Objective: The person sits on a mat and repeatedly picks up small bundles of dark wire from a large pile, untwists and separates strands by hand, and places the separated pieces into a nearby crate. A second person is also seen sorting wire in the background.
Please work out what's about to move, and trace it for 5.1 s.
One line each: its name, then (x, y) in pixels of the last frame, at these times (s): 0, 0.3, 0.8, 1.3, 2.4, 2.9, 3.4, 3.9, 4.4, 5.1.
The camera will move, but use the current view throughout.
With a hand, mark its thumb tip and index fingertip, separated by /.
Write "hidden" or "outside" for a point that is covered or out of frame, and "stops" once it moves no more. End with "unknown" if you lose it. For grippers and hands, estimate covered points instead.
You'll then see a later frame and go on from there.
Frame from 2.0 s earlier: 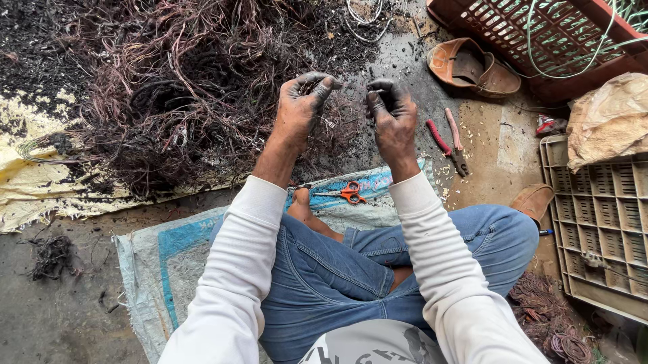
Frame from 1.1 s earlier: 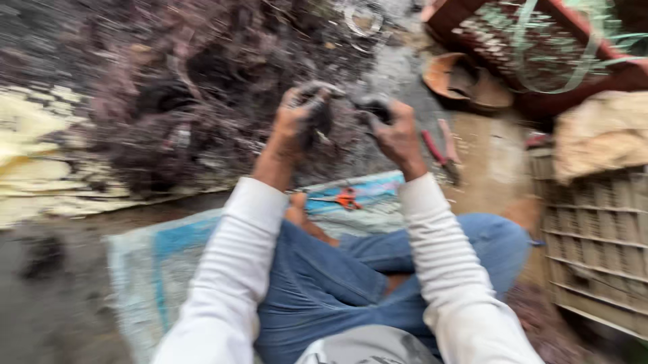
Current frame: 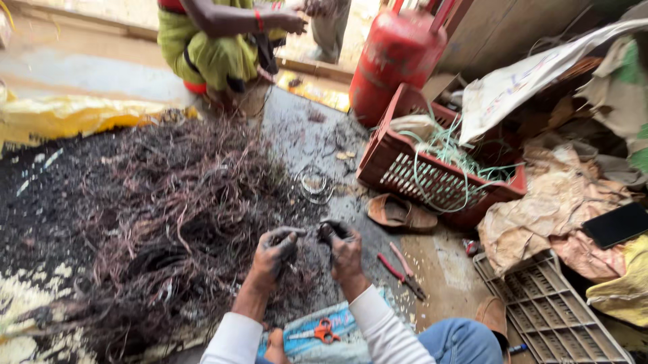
small bundle of dark wire strands: (304, 233) (294, 232) (310, 239) (301, 232) (297, 241) (302, 243) (298, 242) (302, 242) (304, 242) (286, 247)
left hand: (294, 236)/(299, 233) (287, 232)/(290, 224) (311, 240)/(308, 233) (291, 238)/(287, 230) (299, 240)/(301, 241) (302, 246)/(302, 247) (300, 245)/(301, 244) (300, 242)/(301, 239) (301, 246)/(305, 240) (294, 246)/(296, 242)
right hand: (326, 229)/(322, 223) (330, 239)/(327, 224) (322, 244)/(322, 230) (319, 242)/(320, 231) (301, 245)/(304, 231) (307, 244)/(307, 238) (305, 240)/(304, 236) (307, 245)/(307, 238) (308, 242)/(309, 235) (350, 219)/(346, 209)

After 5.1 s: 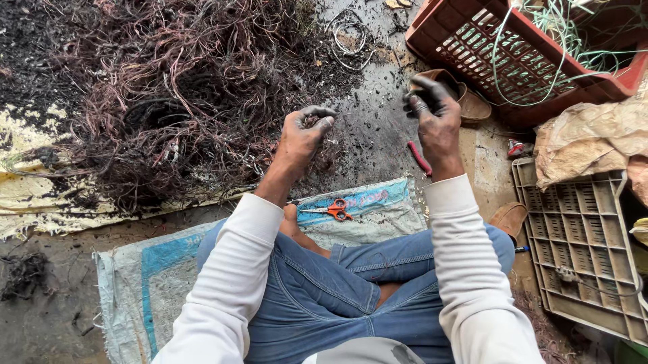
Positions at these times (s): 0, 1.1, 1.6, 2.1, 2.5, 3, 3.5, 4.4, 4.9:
small bundle of dark wire strands: (324, 121) (324, 117) (316, 107) (300, 113) (302, 103) (291, 95) (279, 92) (304, 95) (293, 96)
left hand: (333, 122)/(337, 117) (326, 111)/(323, 119) (310, 103)/(307, 99) (301, 101)/(288, 103) (293, 100)/(281, 94) (293, 98)/(283, 78) (268, 103)/(260, 72) (312, 99)/(311, 89) (288, 83)/(294, 88)
right hand: (413, 98)/(411, 83) (340, 117)/(356, 115) (337, 113)/(338, 115) (325, 128)/(326, 124) (349, 112)/(346, 110) (370, 92)/(366, 89) (315, 106)/(311, 104) (312, 94)/(311, 86) (332, 95)/(318, 88)

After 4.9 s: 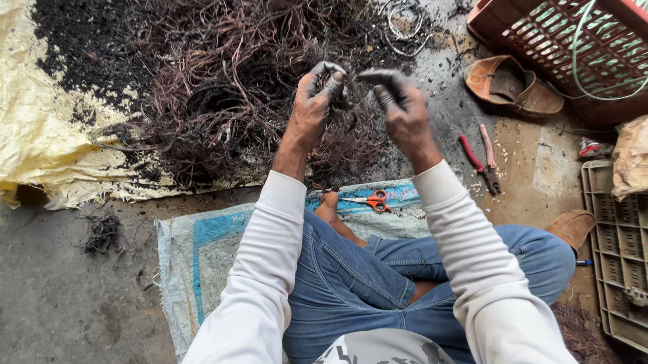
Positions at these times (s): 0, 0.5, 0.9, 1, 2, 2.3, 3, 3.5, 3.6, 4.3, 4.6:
small bundle of dark wire strands: (340, 85) (354, 95) (342, 91) (343, 91) (328, 86) (353, 103) (337, 91) (344, 86) (342, 85) (335, 81) (338, 81)
left hand: (337, 71)/(343, 77) (339, 97)/(346, 88) (341, 73)/(340, 87) (336, 71)/(336, 74) (327, 81)/(322, 86) (354, 112)/(342, 101) (338, 79)/(338, 84) (340, 83)/(343, 87) (338, 79)/(340, 82) (331, 70)/(334, 72) (331, 73)/(326, 68)
right hand: (380, 85)/(366, 78) (367, 84)/(368, 80) (358, 100)/(356, 93) (357, 102)/(356, 96) (368, 89)/(363, 82) (361, 93)/(362, 82) (368, 102)/(365, 93) (361, 94)/(361, 86) (361, 94)/(362, 82) (364, 97)/(364, 94) (367, 91)/(370, 95)

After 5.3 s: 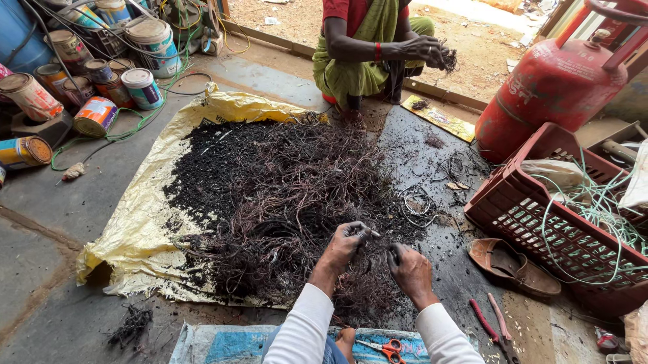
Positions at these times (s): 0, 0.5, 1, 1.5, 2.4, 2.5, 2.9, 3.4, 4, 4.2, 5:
small bundle of dark wire strands: (371, 235) (376, 240) (366, 243) (351, 233) (348, 233) (350, 231) (347, 227) (350, 226) (345, 223) (345, 221) (356, 225)
left hand: (367, 230)/(362, 227) (370, 235)/(368, 233) (367, 235)/(367, 237) (355, 235)/(346, 223) (347, 231)/(335, 221) (355, 228)/(347, 223) (362, 230)/(347, 220) (361, 223)/(352, 208) (361, 226)/(347, 214) (358, 230)/(346, 215) (355, 231)/(358, 213)
right hand: (391, 254)/(393, 249) (402, 262)/(399, 248) (386, 257)/(384, 251) (370, 263)/(372, 256) (392, 265)/(403, 235) (388, 273)/(394, 252) (390, 292)/(393, 273) (499, 351)/(596, 317) (405, 282)/(406, 263) (402, 288)/(406, 268) (394, 265)/(392, 257)

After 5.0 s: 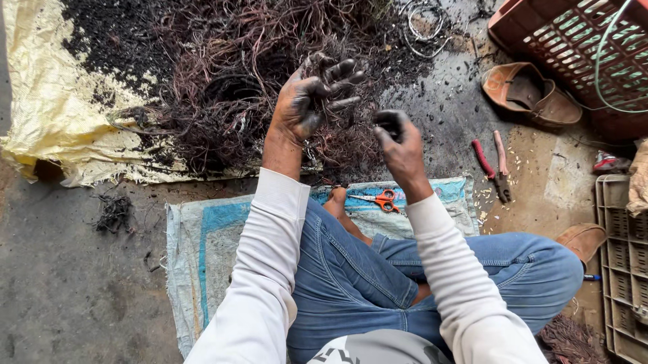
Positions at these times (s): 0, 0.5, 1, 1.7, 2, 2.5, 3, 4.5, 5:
small bundle of dark wire strands: (326, 77) (329, 78) (370, 106) (384, 114) (375, 115) (384, 114) (392, 131) (393, 139) (401, 151)
left hand: (325, 86)/(327, 56) (339, 87)/(333, 55) (387, 124)/(388, 91) (378, 113)/(378, 106) (377, 108)/(379, 106) (389, 119)/(384, 115) (389, 134)/(390, 132) (393, 151)/(393, 142) (395, 158)/(401, 149)
right hand: (378, 126)/(375, 116) (376, 117)/(377, 113) (400, 110)/(401, 104) (401, 121)/(404, 110) (369, 142)/(368, 127) (413, 123)/(411, 106) (401, 134)/(404, 128) (401, 139)/(401, 131) (414, 132)/(408, 139)

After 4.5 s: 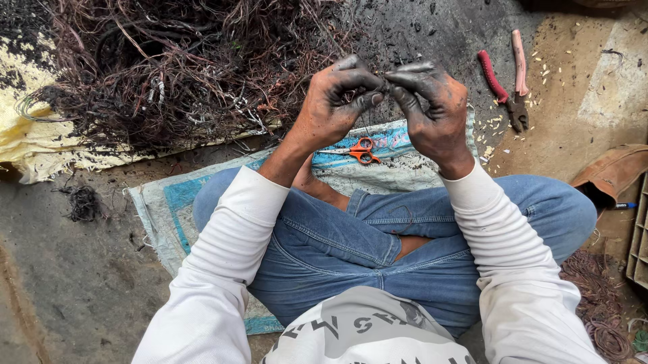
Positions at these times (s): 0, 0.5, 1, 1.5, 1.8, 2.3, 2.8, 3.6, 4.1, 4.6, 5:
small bundle of dark wire strands: (381, 87) (395, 99) (390, 91) (384, 97) (386, 93) (391, 92) (396, 84) (389, 76) (390, 68) (388, 81) (384, 71)
left hand: (383, 103)/(383, 89) (388, 110)/(394, 98) (381, 106)/(386, 91) (393, 113)/(386, 86) (382, 101)/(377, 94) (375, 95)/(376, 66) (391, 86)/(395, 86) (385, 80)/(383, 76) (379, 68)/(375, 45) (381, 80)/(381, 74) (381, 75)/(379, 74)
right hand: (389, 88)/(389, 77) (414, 70)/(405, 81) (399, 94)/(399, 81) (391, 99)/(400, 88) (398, 97)/(394, 83) (417, 103)/(425, 74) (403, 85)/(402, 82) (405, 95)/(422, 62) (407, 87)/(417, 60) (407, 76)/(400, 63) (398, 75)/(397, 65)

